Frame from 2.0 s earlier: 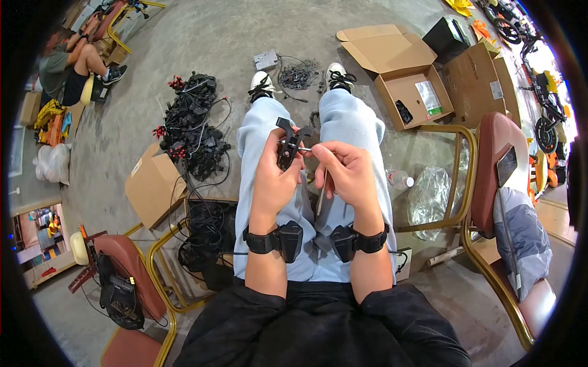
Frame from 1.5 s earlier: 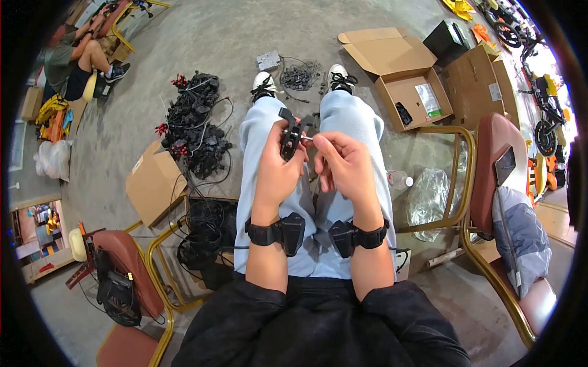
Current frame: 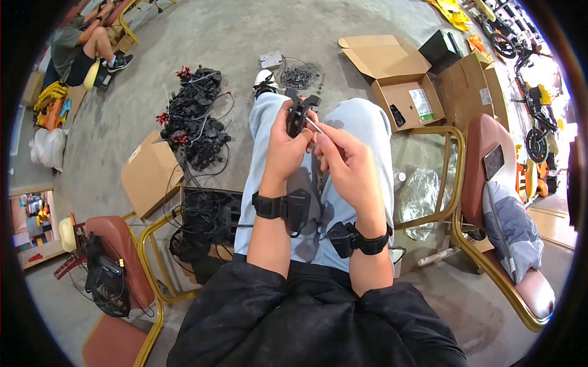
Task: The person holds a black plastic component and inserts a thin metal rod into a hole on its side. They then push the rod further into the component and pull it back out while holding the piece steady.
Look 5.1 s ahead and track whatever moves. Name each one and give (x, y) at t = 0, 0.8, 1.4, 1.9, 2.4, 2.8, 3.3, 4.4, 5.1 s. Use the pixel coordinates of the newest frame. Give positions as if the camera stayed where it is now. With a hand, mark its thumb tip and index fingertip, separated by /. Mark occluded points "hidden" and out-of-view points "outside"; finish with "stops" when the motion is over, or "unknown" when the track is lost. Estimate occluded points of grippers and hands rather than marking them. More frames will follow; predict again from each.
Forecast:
black plastic component: (299, 113) (296, 114) (290, 114) (299, 115) (284, 119) (293, 117) (294, 120) stops
thin metal rod (hex key): (315, 127) (311, 125) (305, 124) (310, 129) (301, 122) (314, 122) (315, 124) stops
left hand: (310, 130)/(305, 103) (307, 129)/(300, 105) (303, 128)/(294, 106) (307, 132)/(299, 103) (298, 129)/(290, 106) (303, 125)/(299, 104) stops
right hand: (322, 139)/(315, 126) (315, 136)/(306, 126) (312, 134)/(302, 123) (318, 134)/(305, 132) (311, 129)/(305, 126) (322, 130)/(318, 124) (328, 125)/(313, 135) (326, 127)/(312, 139) (325, 129)/(313, 132)

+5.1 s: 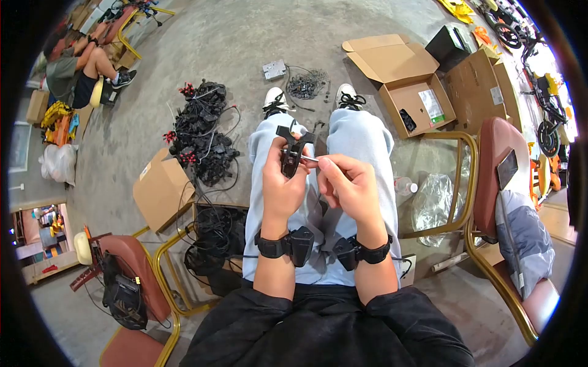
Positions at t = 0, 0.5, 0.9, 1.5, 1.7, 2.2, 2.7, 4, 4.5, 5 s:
black plastic component: (293, 152) (297, 151) (295, 151) (297, 152) (296, 151) (306, 151) (291, 149) (297, 152) (296, 152) (292, 153)

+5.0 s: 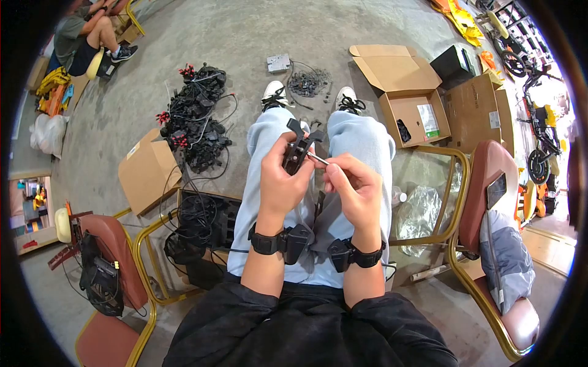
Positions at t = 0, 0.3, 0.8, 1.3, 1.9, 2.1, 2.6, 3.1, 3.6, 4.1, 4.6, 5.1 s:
black plastic component: (298, 149) (300, 148) (293, 147) (300, 148) (297, 149) (297, 149) (300, 149) (301, 147) (301, 152) (297, 151) (303, 154) (285, 163)
thin metal rod (hex key): (321, 160) (321, 159) (320, 160) (320, 158) (318, 161) (318, 158) (321, 157) (321, 155) (323, 163) (321, 166) (317, 170) (302, 178)
left hand: (310, 157)/(304, 140) (311, 155)/(305, 140) (306, 155)/(301, 139) (311, 157)/(307, 141) (309, 158)/(306, 139) (309, 159)/(305, 139) (313, 157)/(308, 141) (313, 160)/(309, 139) (314, 162)/(310, 144) (310, 163)/(308, 143) (313, 167)/(313, 146) (291, 170)/(294, 146)
right hand: (331, 168)/(324, 166) (331, 166)/(322, 165) (327, 170)/(322, 168) (329, 164)/(318, 167) (327, 167)/(321, 167) (329, 164)/(322, 166) (332, 160)/(323, 167) (331, 160)/(327, 159) (331, 167)/(325, 183) (323, 176)/(322, 192) (326, 176)/(326, 208) (307, 182)/(302, 206)

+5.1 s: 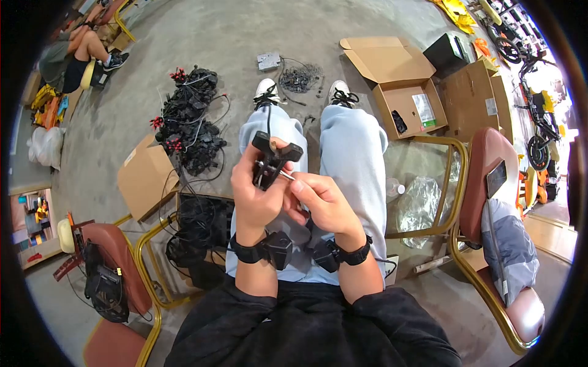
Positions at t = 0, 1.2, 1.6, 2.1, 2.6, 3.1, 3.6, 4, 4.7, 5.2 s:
black plastic component: (271, 162) (275, 150) (273, 150) (280, 151) (279, 149) (278, 147) (282, 149) (286, 150) stops
thin metal rod (hex key): (288, 176) (293, 170) (294, 164) (300, 179) (297, 166) (302, 170) (303, 161) (307, 163) (307, 165) (305, 167)
left hand: (278, 169)/(279, 145) (287, 165)/(286, 142) (286, 163)/(284, 137) (290, 168)/(294, 147) (290, 166)/(292, 143) (291, 165)/(291, 142) (294, 165)/(295, 144) stops
right hand: (294, 180)/(291, 205) (299, 180)/(308, 196) (305, 168)/(302, 193) (301, 185)/(316, 188) (306, 173)/(315, 188) (306, 181)/(318, 186) (313, 163)/(319, 187) (322, 163)/(336, 192) (314, 174)/(324, 188) (318, 167)/(324, 192)

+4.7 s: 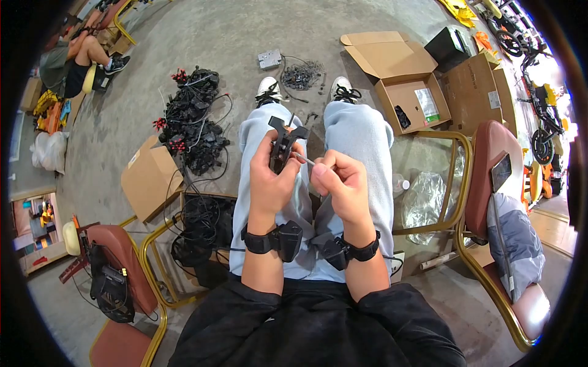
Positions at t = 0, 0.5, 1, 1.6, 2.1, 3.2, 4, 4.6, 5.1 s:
left hand: (296, 157)/(294, 137) (299, 160)/(297, 138) (299, 159)/(297, 135) (301, 157)/(299, 132) (261, 138)/(291, 132) (269, 137)/(292, 132) (278, 138)/(298, 134) (270, 136)/(294, 135) (262, 137)/(293, 132)
right hand: (315, 169)/(325, 183) (318, 161)/(326, 187) (327, 156)/(341, 186) (323, 151)/(323, 181) (315, 162)/(310, 186) (321, 157)/(319, 185) (325, 150)/(323, 185) (316, 162)/(314, 188) (318, 156)/(308, 185)

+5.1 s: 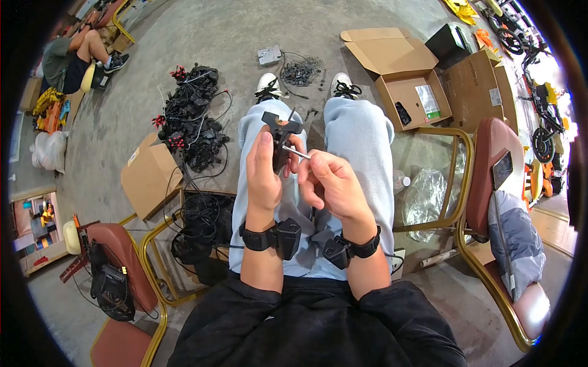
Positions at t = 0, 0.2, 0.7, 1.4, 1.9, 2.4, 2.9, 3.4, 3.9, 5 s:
thin metal rod (hex key): (300, 153) (294, 157) (297, 156) (294, 166) (291, 171) (294, 165) (294, 162) (294, 162) (294, 164) (320, 168)
left hand: (261, 132)/(292, 128) (256, 134)/(291, 131) (260, 138)/(287, 127) (260, 146)/(290, 132) (264, 144)/(292, 134) (261, 142)/(291, 133) (262, 140)/(291, 134) (260, 140)/(291, 134) (265, 141)/(293, 134) (264, 135)/(287, 131)
right hand: (318, 151)/(307, 181) (308, 159)/(299, 184) (315, 158)/(308, 186) (300, 175)/(307, 186) (299, 175)/(312, 194) (306, 168)/(316, 189) (304, 166)/(312, 184) (303, 167)/(297, 187) (305, 168)/(300, 187) (301, 165)/(298, 161)

